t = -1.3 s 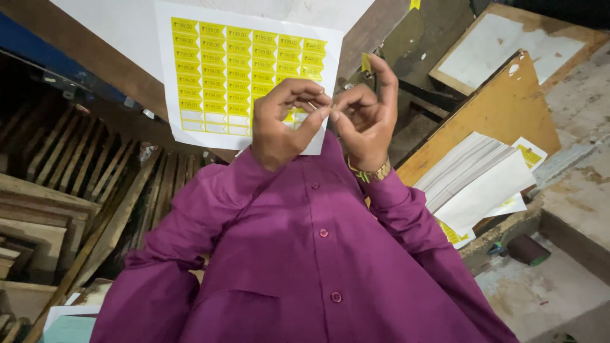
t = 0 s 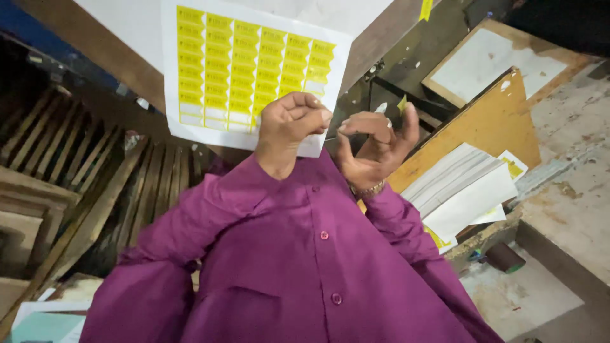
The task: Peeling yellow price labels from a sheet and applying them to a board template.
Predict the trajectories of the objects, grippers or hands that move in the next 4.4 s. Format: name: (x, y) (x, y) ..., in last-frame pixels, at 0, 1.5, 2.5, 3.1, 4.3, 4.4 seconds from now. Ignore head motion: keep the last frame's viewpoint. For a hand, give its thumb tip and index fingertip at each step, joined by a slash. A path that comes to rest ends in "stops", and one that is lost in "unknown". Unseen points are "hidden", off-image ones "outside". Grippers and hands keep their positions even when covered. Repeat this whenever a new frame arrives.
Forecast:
yellow price label: (402, 104) outside outside outside outside outside
left hand: (324, 115)/(319, 106) outside outside outside outside outside
right hand: (339, 130)/(410, 104) outside outside outside outside outside

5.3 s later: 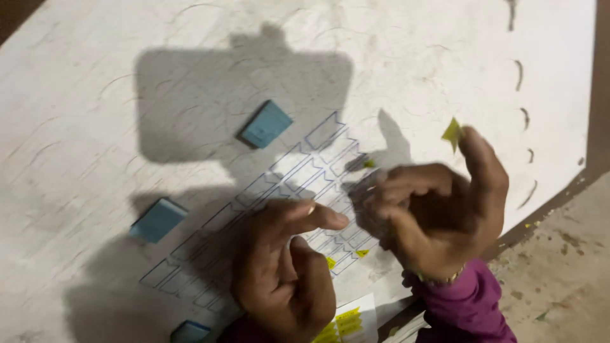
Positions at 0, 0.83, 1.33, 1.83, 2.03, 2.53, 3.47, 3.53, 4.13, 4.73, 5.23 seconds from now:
yellow price label: (452, 133) (378, 176) hidden hidden hidden (374, 146) hidden hidden hidden (373, 112) (369, 105)
left hand: (302, 248)/(306, 204) (329, 249)/(345, 215) unknown
right hand: (359, 211)/(438, 120) (381, 233)/(384, 164) (350, 234)/(363, 191) (384, 223)/(414, 183) (386, 212)/(421, 170) (353, 198)/(386, 149) (342, 189)/(349, 156) (337, 187)/(342, 157) (327, 181)/(330, 160) (354, 172)/(374, 132) (340, 171)/(376, 117)

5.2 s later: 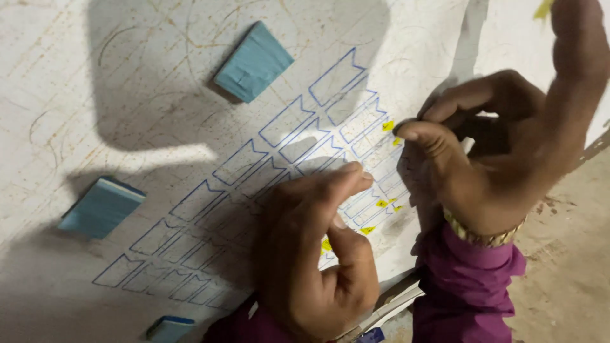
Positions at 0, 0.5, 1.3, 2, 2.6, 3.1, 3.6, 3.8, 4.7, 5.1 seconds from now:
yellow price label: (544, 9) (508, 6) (435, 149) hidden hidden (388, 259) (363, 335) (367, 292) outside outside
left hand: (337, 212)/(350, 168) (354, 203)/(363, 177) (371, 197)/(348, 205) (340, 261)/(326, 263) (366, 270)/(357, 278) (361, 341)/outside outside (341, 323)/(344, 341) outside/(377, 341) outside
right hand: (419, 122)/(559, 34) (414, 127)/(538, 28) (466, 159)/(462, 141) (431, 276)/(439, 264) (425, 240)/(447, 225) (431, 260)/(487, 238) (396, 299)/(464, 264) (395, 292)/(462, 258) (389, 337)/(449, 312) (395, 305)/(472, 337)

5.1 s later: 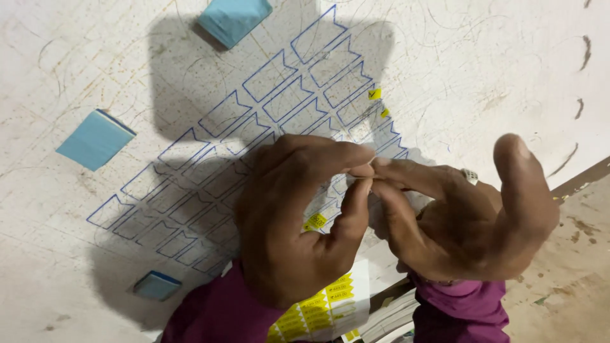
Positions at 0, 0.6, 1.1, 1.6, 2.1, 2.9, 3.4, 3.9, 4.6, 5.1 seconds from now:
yellow price label: (363, 179) (375, 177) (360, 188) (368, 196) (356, 204) hidden hidden (356, 149) (349, 135) (354, 138)
left hand: (363, 177)/(364, 151) (366, 191)/(365, 154) (353, 199)/(334, 131) (360, 197)/(343, 164) (353, 219)/(343, 182) (304, 191)/(294, 111) (301, 193)/(287, 102) (312, 155)/(306, 137) (332, 166)/(332, 148) (325, 167)/(337, 141)
right hand: (394, 168)/(466, 142) (380, 183)/(499, 159) (398, 220)/(421, 202) (380, 201)/(395, 195) (364, 242)/(395, 233) (402, 210)/(395, 188) (382, 235)/(411, 225) (389, 140)/(565, 29) (372, 132)/(573, 19) (394, 122)/(559, 45)

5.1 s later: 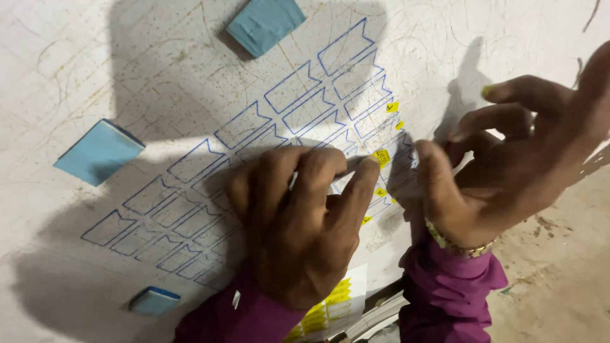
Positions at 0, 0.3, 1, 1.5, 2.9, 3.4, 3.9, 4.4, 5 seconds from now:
sheet of yellow price labels: (324, 307) (324, 307) (324, 307) (324, 307) (324, 307) (324, 307) (324, 307) (324, 307) (246, 290)
yellow price label: (381, 157) (377, 158) (336, 313) stops
left hand: (353, 184)/(369, 161) (340, 171)/(362, 148) (356, 171)/(392, 155) (368, 185)/(386, 179) (380, 197)/(375, 215) (376, 196)/(377, 217) (423, 211)/(422, 221) outside outside
right hand: (414, 142)/(583, 94) (376, 177)/(546, 92) (413, 183)/(515, 107) (398, 159)/(406, 169) unknown

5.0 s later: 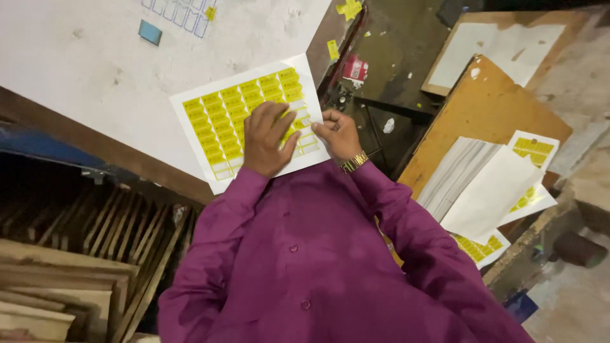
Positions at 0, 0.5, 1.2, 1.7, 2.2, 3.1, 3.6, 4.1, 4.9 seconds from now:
yellow price label: hidden hidden hidden hidden hidden (289, 95) (289, 95) (292, 100) (280, 119)
left hand: (293, 135)/(292, 113) (302, 136)/(298, 127) (299, 126)/(300, 123) (292, 123)/(295, 116) (292, 111)/(288, 99) (295, 110)/(292, 103) (290, 106)/(288, 101) (287, 110)/(283, 104) (289, 121)/(283, 121)
right hand: (315, 126)/(315, 120) (316, 135)/(316, 117) (313, 126)/(313, 108) (314, 125)/(312, 110) (308, 110)/(308, 89) (306, 112)/(313, 77) (306, 112)/(316, 75) (308, 108)/(315, 75) (308, 112)/(315, 86)

